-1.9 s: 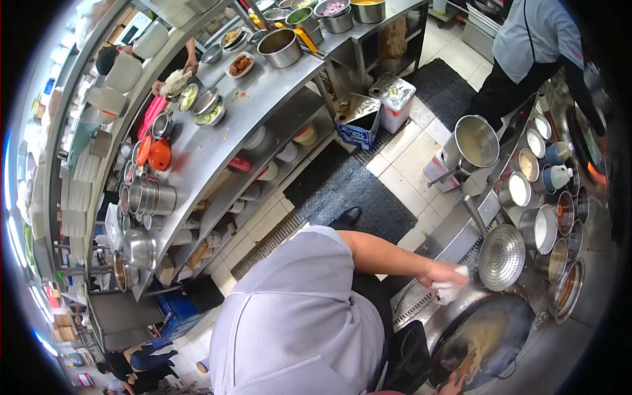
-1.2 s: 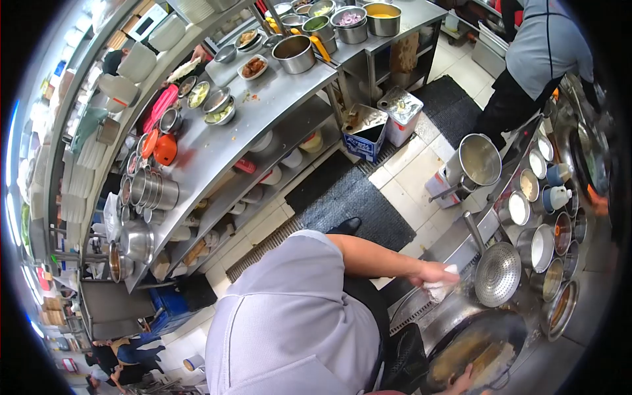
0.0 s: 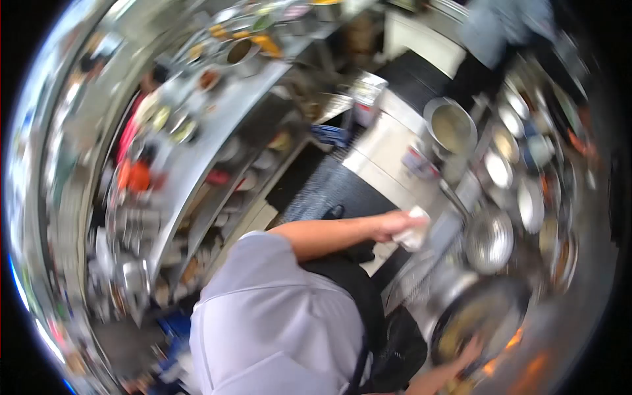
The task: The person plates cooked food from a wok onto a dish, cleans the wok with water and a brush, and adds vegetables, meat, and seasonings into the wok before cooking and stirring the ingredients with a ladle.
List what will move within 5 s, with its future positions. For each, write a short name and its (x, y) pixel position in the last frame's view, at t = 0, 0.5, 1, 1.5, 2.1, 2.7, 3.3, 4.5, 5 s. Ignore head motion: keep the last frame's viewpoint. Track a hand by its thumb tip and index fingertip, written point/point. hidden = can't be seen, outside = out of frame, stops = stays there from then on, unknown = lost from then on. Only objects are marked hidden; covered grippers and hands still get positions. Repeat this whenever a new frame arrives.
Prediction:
bamboo wok brush: (478, 341) (469, 353) (476, 366) (461, 329) (463, 347) (475, 319) (479, 308) (491, 341) (451, 356)
white cloth: (413, 230) (441, 278) (454, 305) (457, 306) (450, 305) (452, 304) (455, 306) (450, 303) (457, 304)
left hand: (424, 216)/(427, 220) (458, 262)/(452, 272) (457, 313)/(459, 307) (463, 311)/(460, 308) (455, 311)/(455, 305) (455, 313)/(457, 308) (458, 315)/(459, 311) (453, 309)/(455, 307) (457, 314)/(456, 312)
right hand: (477, 332)/(483, 330) (459, 359)/(470, 357) (459, 365)/(472, 370) (451, 344)/(464, 338) (459, 349)/(464, 346) (464, 327)/(476, 329) (468, 318)/(471, 319) (476, 345)/(484, 351) (436, 366)/(439, 368)

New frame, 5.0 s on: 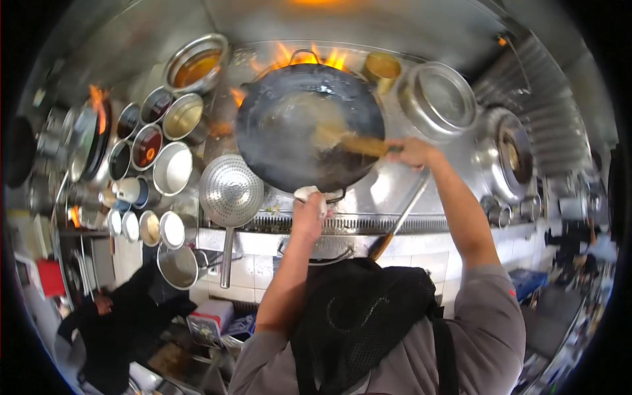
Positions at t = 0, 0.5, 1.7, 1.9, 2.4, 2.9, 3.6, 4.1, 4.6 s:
black wok: (310, 128) (311, 130) (356, 110) (339, 115) (321, 130) (393, 157) (304, 123) stops
bamboo wok brush: (365, 146) (447, 248) (385, 161) (460, 108) (472, 226) (419, 177) (303, 98) (422, 140) (374, 214)
white cloth: (310, 198) (306, 202) (314, 195) (312, 189) (310, 200) (324, 223) (290, 187) (256, 211) (256, 237)
long steel ladle with wooden grip: (406, 211) (406, 211) (406, 211) (406, 211) (406, 211) (406, 211) (406, 211) (406, 211) (425, 199)
left hand: (319, 191)/(318, 188) (317, 194)/(315, 189) (327, 194)/(310, 176) (317, 184)/(308, 175) (317, 189)/(317, 188) (337, 232)/(313, 209) (297, 187)/(288, 181) (260, 204)/(257, 202) (262, 243)/(237, 232)
right hand: (384, 162)/(384, 145) (434, 268)/(451, 257) (392, 192)/(396, 168) (460, 143)/(474, 124) (455, 254)/(473, 242) (382, 209)/(391, 186) (308, 106)/(321, 84) (402, 156)/(412, 153) (415, 203)/(431, 192)

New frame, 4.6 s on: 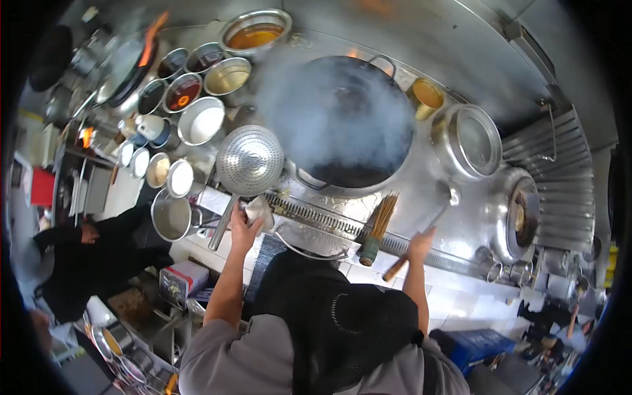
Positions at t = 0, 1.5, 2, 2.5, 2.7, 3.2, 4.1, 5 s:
long steel ladle with wooden grip: (428, 230) (220, 51) (239, 42) (380, 154) (398, 194) (361, 162) (333, 180) (396, 166)
handful of red onion pieces: hidden hidden hidden hidden hidden hidden (134, 367) (314, 157)
left hand: (263, 219)/(242, 201) (200, 268)/(202, 270) (191, 261)/(193, 263) (230, 275)/(225, 270) (245, 285)/(239, 282) (169, 339)/(168, 338) (129, 361)/(129, 363) (317, 160)/(316, 140)
right hand: (417, 231)/(435, 225) (228, 55)/(229, 58) (247, 56)/(250, 57) (388, 210)/(394, 189) (408, 236)/(413, 218) (354, 187)/(360, 184) (338, 196)/(344, 207) (394, 220)/(402, 201)

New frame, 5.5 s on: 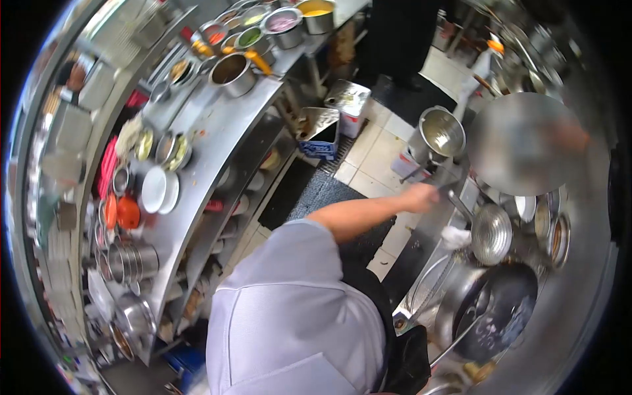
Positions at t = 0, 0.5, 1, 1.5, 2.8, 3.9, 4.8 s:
long steel ladle with wooden grip: (461, 336) (472, 334) (466, 347) (472, 342) (527, 282) (561, 242) (444, 387)
small shallow steel bowl: (166, 148) (169, 148) (156, 139) (427, 201) (270, 123) hidden hidden
portion of sliced meat: hidden (174, 150) (156, 138) (413, 182) (483, 311) stops
left hand: (430, 206)/(434, 199) (165, 158)/(165, 165) (163, 146)/(160, 145) (406, 209)/(412, 191) (284, 139)/(274, 142) (372, 102)/(369, 101) (464, 320)/(465, 317)
right hand: (434, 369)/(448, 365) (456, 351)/(467, 349) (433, 366)/(446, 365) (424, 356)/(439, 358) (500, 295)/(510, 295) (549, 259)/(549, 259) outside

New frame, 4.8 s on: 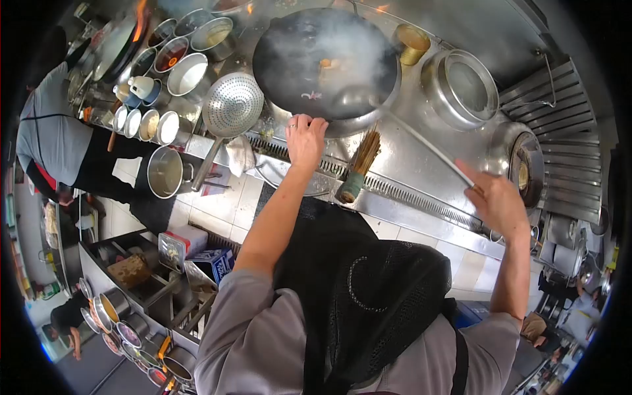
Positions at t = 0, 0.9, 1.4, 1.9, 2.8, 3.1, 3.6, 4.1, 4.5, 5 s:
long steel ladle with wooden grip: (420, 138) (352, 96) (293, 108) (173, 186) (155, 211) (204, 186) (357, 114) (272, 122) (173, 205) (169, 194)
left hand: (325, 123)/(321, 121) (319, 121)/(312, 122) (264, 198)/(263, 188) (183, 283)/(179, 280) (186, 268)/(185, 263) (209, 245)/(209, 240) (232, 221)/(231, 214) (217, 248)/(216, 243) (216, 297)/(211, 293) (223, 311)/(222, 311)
right hand: (467, 185)/(455, 154) (386, 135)/(381, 111) (327, 186)/(328, 163) (184, 197)/(186, 187) (176, 218)/(180, 219) (244, 198)/(250, 202) (376, 154)/(377, 130) (304, 178)/(297, 154) (194, 222)/(191, 206) (176, 198)/(179, 197)

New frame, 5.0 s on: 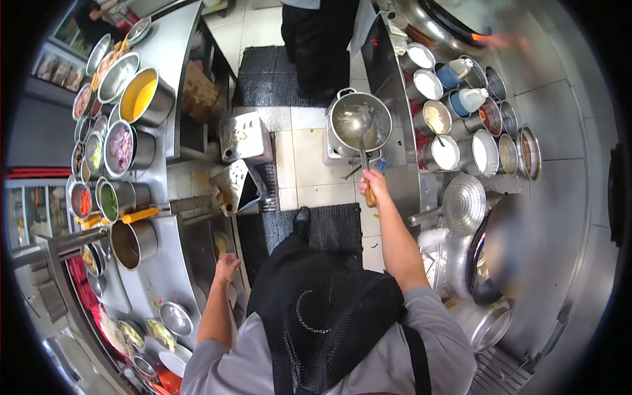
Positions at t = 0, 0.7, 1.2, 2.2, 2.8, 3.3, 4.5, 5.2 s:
long steel ladle with wooden grip: (362, 156) (447, 262) (490, 324) (523, 184) (505, 114) (517, 117) (483, 318) (515, 259)
plastic bottle of dark sauce: (468, 101) (468, 101) (468, 101) (468, 101) (472, 99) (488, 95) (497, 257) (517, 156)
left hand: (239, 259)/(235, 254) (271, 253)/(270, 247) (387, 270)/(390, 260) (474, 122)/(473, 88) (474, 112)/(467, 84) (496, 113)/(482, 77) (495, 269)/(494, 254) (519, 170)/(519, 137)
right hand: (363, 169)/(363, 171) (451, 290)/(449, 285) (480, 341)/(479, 332) (511, 215)/(515, 204) (506, 134)/(503, 129) (517, 138)/(513, 131) (455, 347)/(462, 337) (487, 292)/(496, 285)

